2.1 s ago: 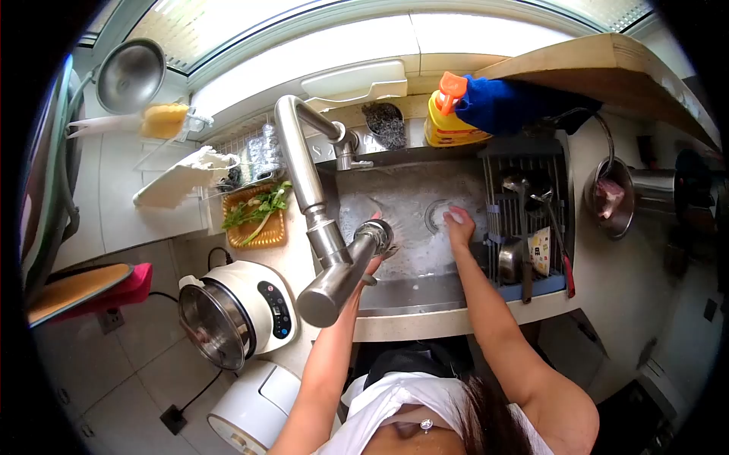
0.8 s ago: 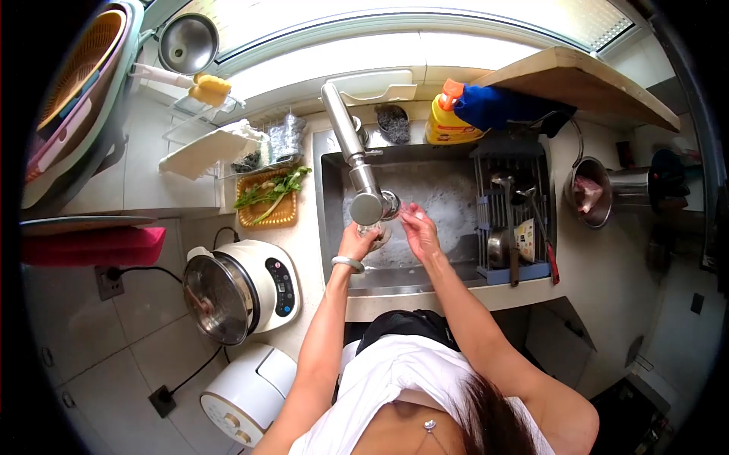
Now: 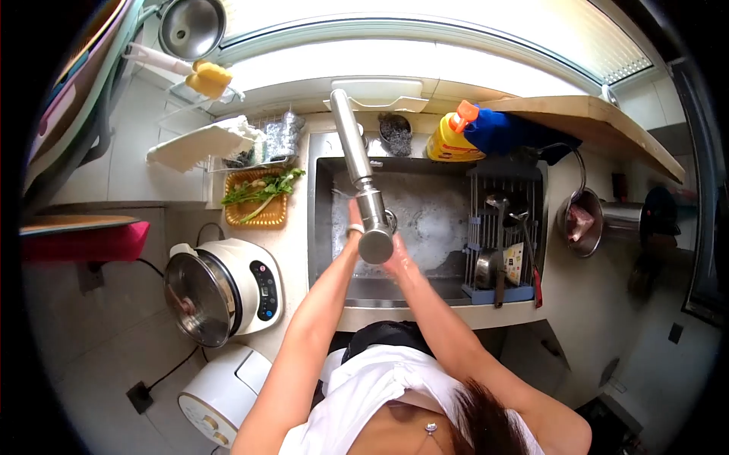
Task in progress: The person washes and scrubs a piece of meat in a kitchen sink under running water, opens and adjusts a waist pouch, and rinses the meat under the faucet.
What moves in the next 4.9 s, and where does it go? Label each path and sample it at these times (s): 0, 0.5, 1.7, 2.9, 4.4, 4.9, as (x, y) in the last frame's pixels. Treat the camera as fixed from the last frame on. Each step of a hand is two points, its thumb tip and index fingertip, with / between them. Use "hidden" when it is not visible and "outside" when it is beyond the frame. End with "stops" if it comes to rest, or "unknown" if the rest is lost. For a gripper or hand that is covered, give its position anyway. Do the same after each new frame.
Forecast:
gray-beige dishcloth: hidden hidden hidden hidden (404, 217) (385, 251)
left hand: (380, 206)/(380, 204) (398, 221)/(395, 214) (375, 210)/(369, 203) (392, 224)/(386, 212) (380, 239)/(377, 236) (372, 234)/(375, 237)
right hand: (382, 217)/(372, 216) (387, 211)/(382, 219) (393, 217)/(377, 212) (393, 219)/(380, 216) (411, 211)/(407, 209) (410, 228)/(405, 230)

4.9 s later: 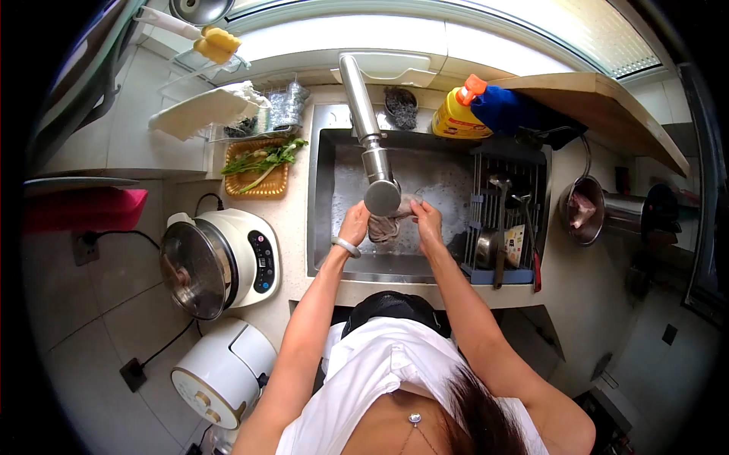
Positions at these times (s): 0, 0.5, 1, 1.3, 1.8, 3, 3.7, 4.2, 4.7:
gray-beige dishcloth: (386, 223) (392, 214) (391, 225) (401, 208) (413, 227) hidden hidden hidden (408, 206)
left hand: (374, 205)/(376, 209) (382, 211)/(381, 206) (374, 221)/(375, 210) (369, 213)/(373, 210) (434, 238)/(417, 222) (392, 183)/(385, 172) (408, 211)/(409, 198) (375, 182)/(381, 189) (397, 212)/(390, 198)
right hand: (412, 201)/(407, 203) (409, 202)/(411, 210) (411, 205)/(397, 204) (419, 212)/(413, 215) (406, 191)/(386, 197) (401, 188)/(384, 185) (406, 180)/(389, 185) (398, 191)/(389, 201) (412, 184)/(403, 193)

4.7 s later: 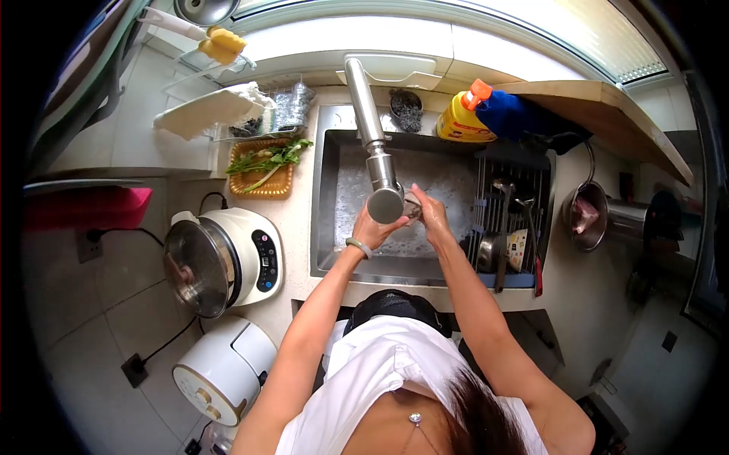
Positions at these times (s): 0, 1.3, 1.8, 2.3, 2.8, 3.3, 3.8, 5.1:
gray-beige dishcloth: (411, 209) (402, 221) (410, 202) (424, 197) (403, 215) (416, 207) hidden (418, 193)
left hand: (400, 215)/(394, 200) (392, 208)/(391, 221) (362, 215)/(357, 214) (372, 215)/(364, 218) (415, 225)/(411, 219) (422, 219)/(417, 205) (392, 184)/(387, 177) (371, 193)/(370, 180)
right hand: (416, 187)/(407, 196) (404, 223)/(408, 203) (457, 199)/(454, 191) (463, 200)/(463, 181) (413, 198)/(391, 203) (410, 192)/(404, 186) (400, 203)/(394, 197) (446, 182)/(448, 174)

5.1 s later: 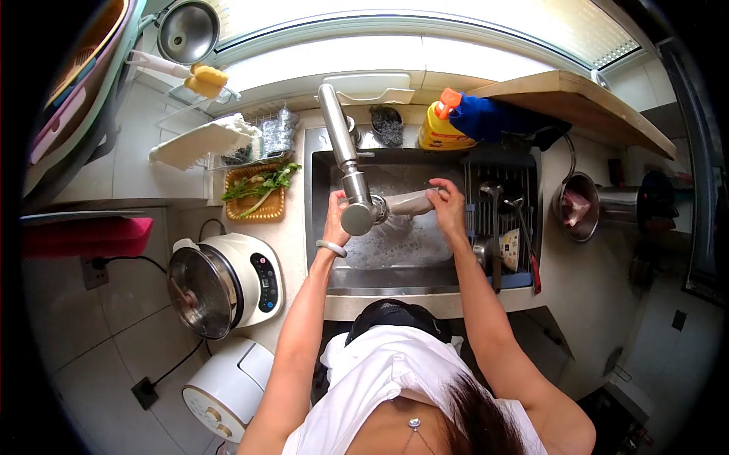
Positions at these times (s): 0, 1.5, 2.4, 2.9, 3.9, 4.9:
gray-beige dishcloth: (403, 205) hidden hidden hidden hidden (388, 227)
left hand: (358, 209)/(356, 197) (387, 207)/(381, 193) (390, 206)/(390, 194) (390, 193)/(386, 186) (359, 194)/(370, 206) (362, 228)/(358, 213)
right hand: (430, 192)/(431, 183) (395, 193)/(383, 192) (397, 196)/(381, 197) (391, 204)/(376, 205) (389, 202)/(379, 212) (414, 209)/(414, 209)

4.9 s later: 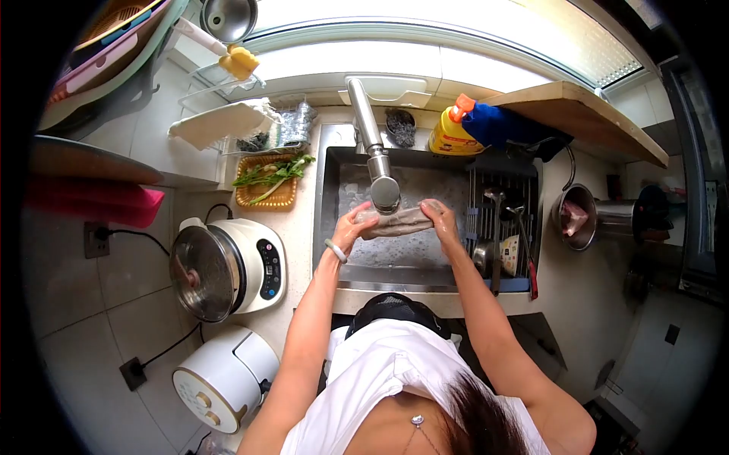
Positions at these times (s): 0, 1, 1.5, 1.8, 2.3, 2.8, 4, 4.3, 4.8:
gray-beige dishcloth: (396, 222) (410, 206) (400, 199) (412, 224) (412, 211) (412, 197) (391, 221) (386, 226) (390, 227)
left hand: (372, 219)/(368, 206) (374, 219)/(374, 205) (389, 195)/(386, 183) (420, 223)/(415, 213) (395, 197)/(385, 197) (375, 200)/(372, 189) (417, 224)/(412, 217) (394, 207)/(383, 198) (405, 213)/(403, 200)
right hand: (422, 206)/(421, 206) (423, 203)/(427, 200) (413, 189)/(404, 189) (405, 201)/(394, 200) (392, 208)/(382, 205) (401, 205)/(393, 206) (412, 197)/(392, 198) (391, 211)/(385, 209) (399, 199)/(385, 200)

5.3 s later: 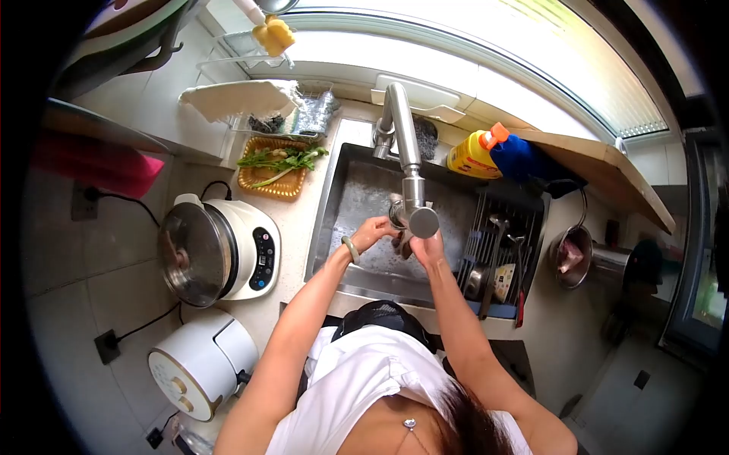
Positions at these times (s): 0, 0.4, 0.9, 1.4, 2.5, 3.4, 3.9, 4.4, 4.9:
gray-beige dishcloth: (402, 241) (411, 228) (389, 237) (396, 231) hidden hidden hidden hidden (403, 240)
left hand: (396, 232)/(398, 227) (392, 227)/(390, 222) (392, 219)/(398, 217) (363, 215)/(350, 200) (417, 235)/(407, 204) (414, 225)/(411, 215) (411, 225)/(412, 211) (389, 204)/(394, 225) (398, 231)/(396, 220)
right hand: (421, 215)/(416, 204) (420, 223)/(421, 213) (404, 225)/(411, 213) (434, 226)/(430, 221) (413, 208)/(399, 205) (415, 201)/(404, 200) (412, 199)/(397, 203) (405, 217)/(398, 224) (426, 211)/(420, 203)

